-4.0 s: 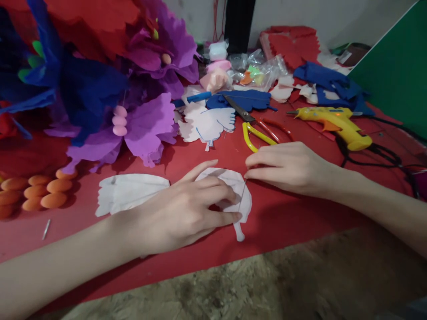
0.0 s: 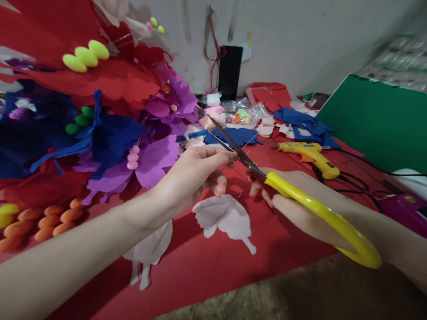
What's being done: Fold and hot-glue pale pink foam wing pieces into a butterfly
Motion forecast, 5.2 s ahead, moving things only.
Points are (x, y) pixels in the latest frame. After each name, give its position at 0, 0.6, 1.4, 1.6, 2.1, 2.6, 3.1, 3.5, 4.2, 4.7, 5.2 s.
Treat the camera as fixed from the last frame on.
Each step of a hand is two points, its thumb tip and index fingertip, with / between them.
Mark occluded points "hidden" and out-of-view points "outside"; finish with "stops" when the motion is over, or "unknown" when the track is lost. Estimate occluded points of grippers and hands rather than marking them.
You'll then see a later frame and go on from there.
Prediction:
pale pink wing piece: (225, 216) (225, 216) (225, 216) (225, 216) (240, 222) (240, 221) (238, 220) (239, 218) (238, 220) (233, 220) (234, 221)
thin silver wire: (235, 156) (237, 164) (249, 187) (251, 192) (258, 205) (255, 206) (249, 203) (250, 205) (243, 217) (240, 221) (240, 220)
scissors with yellow and red handles: (267, 178) (267, 173) (243, 163) stops
left hand: (232, 159)/(236, 167) (230, 160)/(222, 170) (224, 168)/(225, 173) (235, 175)/(239, 168) (228, 214)/(233, 225) (229, 218)/(235, 228) (260, 245)/(235, 217) (230, 206)/(239, 210) (226, 213)/(237, 218) stops
right hand: (270, 188)/(260, 197) (261, 182)/(276, 197) (249, 159)/(245, 153) (245, 171)/(237, 169) (270, 183)/(260, 191) (265, 189)/(257, 195) (261, 193)/(253, 197) (261, 194)/(254, 199) (253, 197)/(243, 198) (247, 230)/(249, 222) (248, 227)/(245, 217)

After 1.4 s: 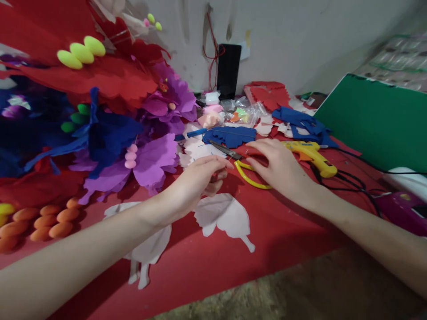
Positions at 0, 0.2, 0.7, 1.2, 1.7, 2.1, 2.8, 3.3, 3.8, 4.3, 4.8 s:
pale pink wing piece: (225, 214) (225, 214) (239, 221) (238, 219) (237, 219) (238, 217) (236, 218) (232, 219) stops
thin silver wire: (247, 186) (250, 191) (256, 203) (253, 205) (248, 202) (249, 203) (242, 216) (239, 219) (239, 219) (239, 219) (237, 223)
left hand: (223, 167)/(224, 172) (234, 173)/(238, 166) (227, 213)/(232, 223) (228, 217)/(234, 227) (259, 243)/(234, 216) (229, 205)/(238, 209) (225, 212)/(236, 216) (222, 211)/(233, 215) (224, 213)/(235, 215) (221, 212)/(235, 215) (225, 212)/(234, 216)
right hand: (248, 158)/(243, 152) (244, 169)/(236, 168) (268, 182)/(259, 190) (264, 187)/(256, 193) (260, 191)/(252, 196) (260, 192)/(253, 197) (252, 196)/(242, 196) (246, 229)/(248, 220) (247, 226)/(243, 215) (247, 224)/(242, 211) (247, 224)/(238, 216)

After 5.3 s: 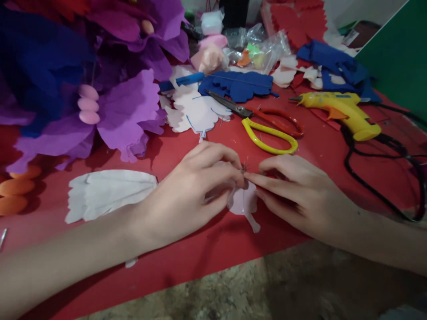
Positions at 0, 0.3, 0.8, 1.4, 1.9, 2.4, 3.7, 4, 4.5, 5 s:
left hand: (228, 183)/(244, 192) (237, 196)/(240, 200) (238, 196)/(238, 188) (237, 196)/(239, 188) (238, 196)/(239, 189) (239, 197)/(244, 197) (228, 192)/(243, 185) (231, 181)/(243, 181) (231, 187)/(250, 169) (244, 220)/(251, 174)
right hand: (260, 190)/(244, 182) (262, 190)/(244, 182) (251, 201)/(244, 178) (246, 205)/(243, 171) (242, 210)/(243, 160) (245, 207)/(242, 159) (282, 205)/(254, 206) (278, 206)/(251, 204) (276, 207)/(249, 205) (276, 211)/(250, 206)

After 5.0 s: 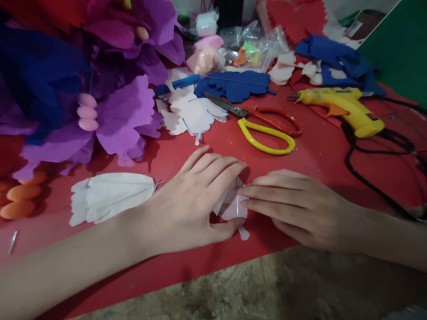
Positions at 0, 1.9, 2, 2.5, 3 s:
yellow hot glue gun: (341, 105) (381, 71) (382, 68) (333, 103) hidden
left hand: (240, 221)/(246, 175) (236, 213)/(242, 175) (236, 213)/(242, 175) (239, 217)/(241, 173) (245, 227)/(239, 177)
right hand: (269, 213)/(245, 207) (371, 96)/(375, 88) (373, 95)/(378, 87) (318, 159)/(338, 112) unknown

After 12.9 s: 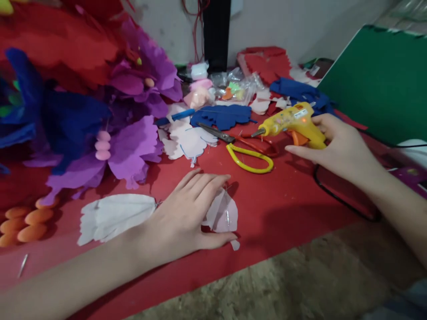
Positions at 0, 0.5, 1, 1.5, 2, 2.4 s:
yellow hot glue gun: (297, 123) (306, 120) (304, 125) (304, 131) stops
left hand: (237, 240)/(232, 184) (201, 215)/(226, 190) (251, 279)/(229, 202) (252, 275)/(235, 208) (251, 275)/(240, 213) (251, 270)/(226, 204)
right hand: (281, 148)/(300, 132) (292, 136)/(310, 129) (291, 135)/(311, 130) (285, 163)/(269, 156) (247, 215)/(227, 200) (245, 216)/(227, 196)

